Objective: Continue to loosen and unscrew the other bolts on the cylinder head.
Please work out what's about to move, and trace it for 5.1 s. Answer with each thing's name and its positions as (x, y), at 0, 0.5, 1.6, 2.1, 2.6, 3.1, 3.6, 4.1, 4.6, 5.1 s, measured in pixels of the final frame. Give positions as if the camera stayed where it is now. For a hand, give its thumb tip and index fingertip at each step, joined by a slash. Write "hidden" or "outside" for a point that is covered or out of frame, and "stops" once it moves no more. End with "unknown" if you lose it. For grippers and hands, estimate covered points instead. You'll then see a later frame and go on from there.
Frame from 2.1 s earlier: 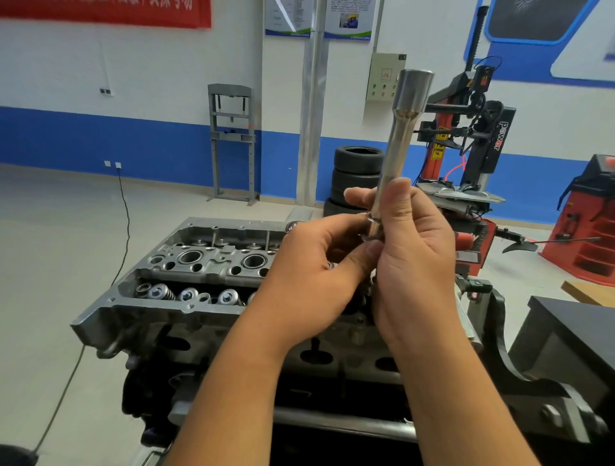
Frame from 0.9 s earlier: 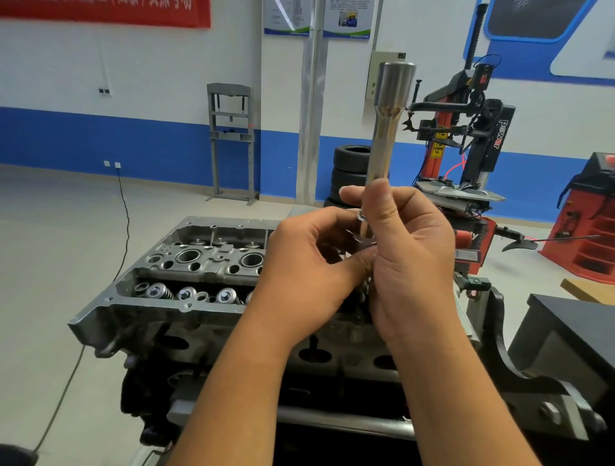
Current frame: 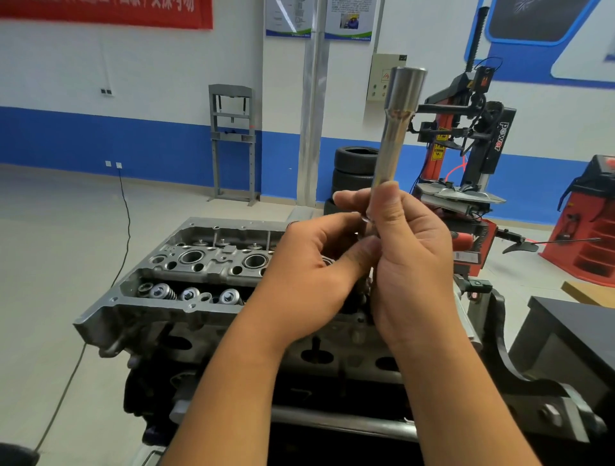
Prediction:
steel socket extension bar with bit socket: (386, 164) (392, 164) (370, 165) (389, 165) (388, 165) (388, 165) (392, 165) (379, 164) (389, 166) (388, 165)
left hand: (373, 244)/(387, 230) (368, 245)/(383, 226) (376, 246)/(390, 239) (376, 253)/(377, 236) (376, 254)/(377, 228) (384, 264)/(386, 230) (384, 262)/(386, 237) (375, 241)/(387, 232) stops
right hand: (386, 184)/(349, 201) (398, 181)/(352, 201) (386, 183)/(353, 201) (382, 185)/(361, 196) (386, 185)/(358, 201) (386, 184)/(361, 203) (384, 183)/(362, 202) (384, 183)/(351, 201) (396, 182)/(355, 203) (399, 180)/(354, 200)

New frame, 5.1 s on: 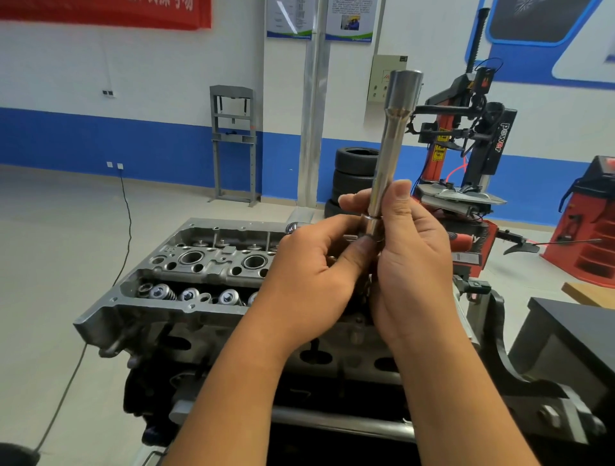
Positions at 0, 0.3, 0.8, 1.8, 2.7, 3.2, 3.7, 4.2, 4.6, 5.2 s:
left hand: (371, 241)/(385, 231) (373, 243)/(386, 234) (374, 246)/(386, 226) (378, 252)/(376, 235) (378, 257)/(374, 238) (377, 254)/(376, 233) (376, 256)/(380, 227) (375, 257)/(386, 226) (375, 268)/(385, 229) (370, 252)/(375, 227)
right hand: (396, 181)/(352, 201) (386, 184)/(352, 203) (395, 184)/(356, 205) (394, 178)/(351, 202) (394, 179)/(353, 200) (380, 184)/(361, 200) (383, 183)/(359, 202) (387, 186)/(359, 204) (395, 179)/(356, 202) (384, 183)/(352, 203)

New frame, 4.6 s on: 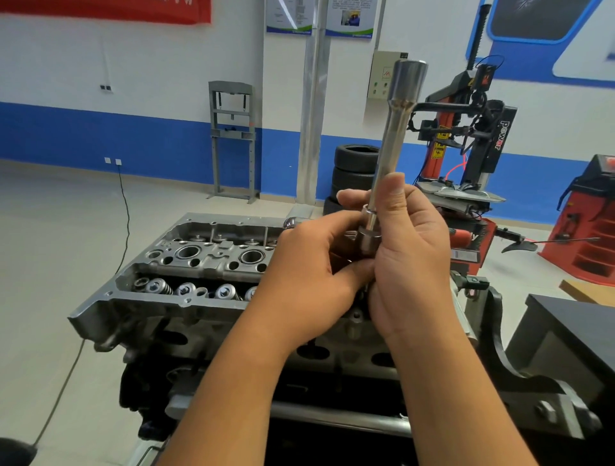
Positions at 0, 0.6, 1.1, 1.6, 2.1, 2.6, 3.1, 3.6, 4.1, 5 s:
steel socket extension bar with bit socket: (387, 160) (378, 161) (374, 159) (388, 160) stops
left hand: (374, 263)/(384, 224) (369, 247)/(374, 221) (372, 246)/(365, 223) (372, 239)/(375, 221) (371, 235)/(386, 228) (370, 238)/(383, 223) (373, 240)/(376, 225) (375, 241)/(376, 221) (372, 237)/(388, 218) (370, 240)/(376, 219)
right hand: (395, 172)/(355, 196) (383, 176)/(351, 196) (371, 179)/(352, 196) (378, 179)/(355, 194) (392, 177)/(352, 197) (398, 175)/(352, 198) (395, 172)/(355, 194) (385, 176)/(355, 196) (398, 174)/(353, 198) (398, 171)/(355, 192)

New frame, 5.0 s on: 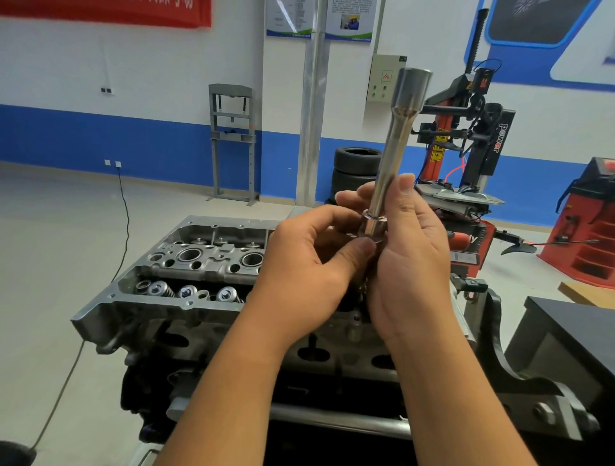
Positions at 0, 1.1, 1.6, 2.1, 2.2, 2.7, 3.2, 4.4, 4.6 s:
left hand: (370, 243)/(376, 223) (365, 251)/(381, 219) (369, 269)/(382, 218) (372, 258)/(386, 219) (373, 258)/(379, 222) (373, 262)/(372, 227) (374, 252)/(371, 225) (374, 247)/(371, 229) (370, 243)/(384, 222)
right hand: (397, 176)/(354, 196) (395, 177)/(350, 200) (394, 178)/(352, 203) (396, 176)/(353, 199) (390, 178)/(353, 196) (370, 185)/(356, 197) (378, 184)/(356, 197) (376, 183)/(355, 198) (383, 186)/(362, 200)

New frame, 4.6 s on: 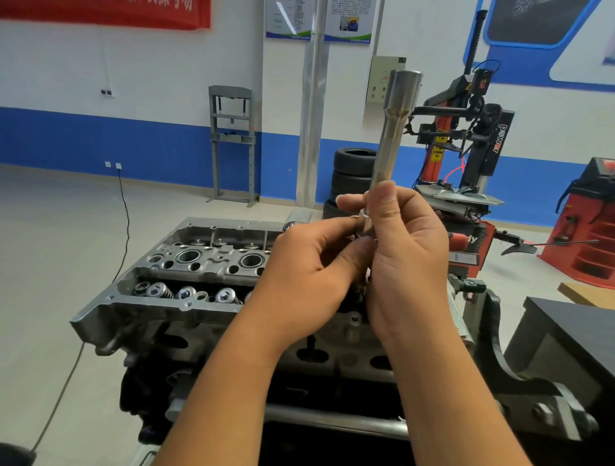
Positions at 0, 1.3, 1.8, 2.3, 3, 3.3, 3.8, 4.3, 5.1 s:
left hand: (368, 244)/(382, 223) (359, 245)/(382, 222) (372, 249)/(381, 225) (366, 243)/(383, 229) (374, 258)/(376, 225) (377, 262)/(379, 227) (375, 257)/(377, 224) (371, 250)/(384, 228) (370, 245)/(376, 226)
right hand: (380, 187)/(360, 201) (383, 182)/(360, 197) (388, 178)/(357, 199) (393, 181)/(350, 203) (386, 179)/(345, 203) (378, 181)/(356, 200) (371, 186)/(355, 201) (383, 181)/(351, 201) (388, 181)/(352, 202)

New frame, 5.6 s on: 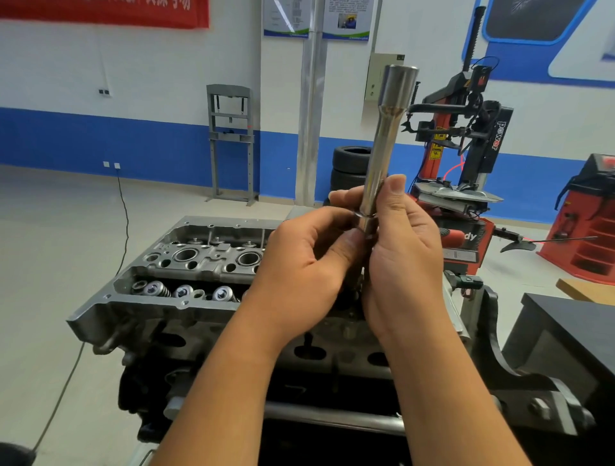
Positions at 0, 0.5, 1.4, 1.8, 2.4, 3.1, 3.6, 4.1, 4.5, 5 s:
steel socket extension bar with bit socket: (378, 163) (380, 160) (380, 162) (373, 162) (378, 163) (378, 163) (378, 163) (371, 163) (364, 163) (377, 163)
left hand: (359, 236)/(373, 225) (365, 242)/(364, 228) (366, 247)/(364, 222) (366, 250)/(360, 228) (361, 240)/(376, 226) (368, 252)/(379, 222) (368, 256)/(375, 222) (366, 256)/(369, 222) (360, 258)/(369, 220) (368, 264)/(364, 231)
right hand: (390, 174)/(343, 202) (372, 177)/(351, 194) (367, 180)/(353, 195) (370, 179)/(352, 195) (390, 177)/(345, 201) (366, 183)/(353, 202) (372, 180)/(351, 198) (361, 187)/(358, 197) (360, 185)/(347, 199) (352, 190)/(348, 198)

